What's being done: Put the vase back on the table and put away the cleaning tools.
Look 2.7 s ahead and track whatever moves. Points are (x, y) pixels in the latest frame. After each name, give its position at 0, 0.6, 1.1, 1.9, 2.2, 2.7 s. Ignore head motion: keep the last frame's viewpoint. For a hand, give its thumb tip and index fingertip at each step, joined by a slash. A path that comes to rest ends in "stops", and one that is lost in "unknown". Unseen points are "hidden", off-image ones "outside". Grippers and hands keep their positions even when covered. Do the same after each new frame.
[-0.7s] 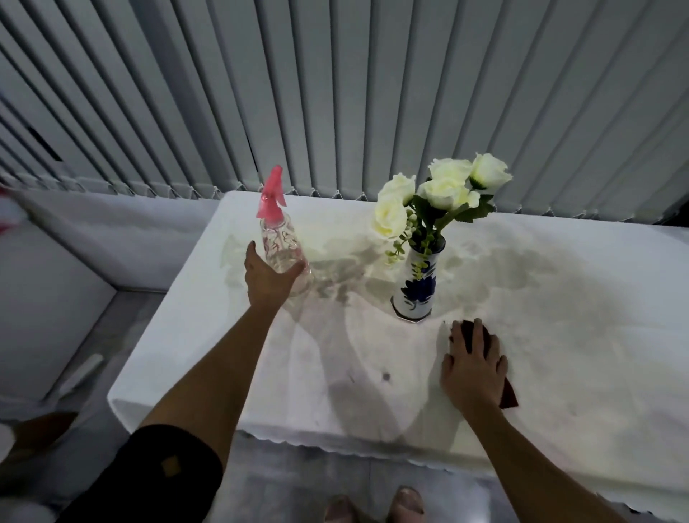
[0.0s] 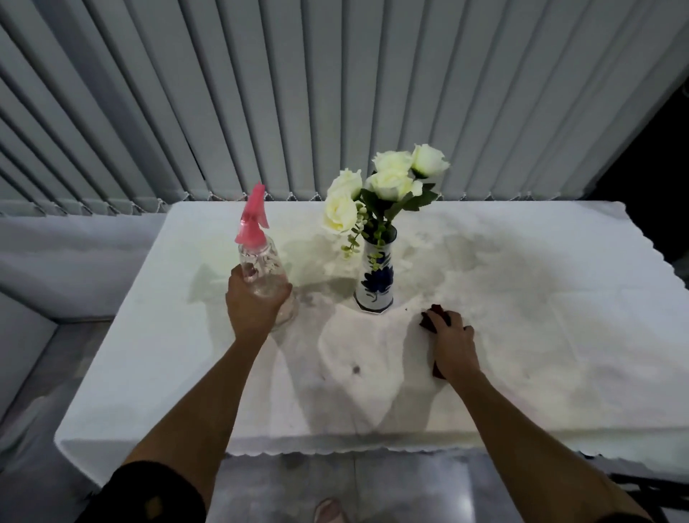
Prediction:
clear spray bottle with pink trigger: (262, 264) (598, 338) outside outside outside outside
dark red cloth: (439, 340) outside outside outside outside outside
left hand: (291, 285)/(256, 271) (626, 390)/(593, 344) outside outside outside outside
right hand: (439, 336)/(430, 309) outside outside outside outside outside

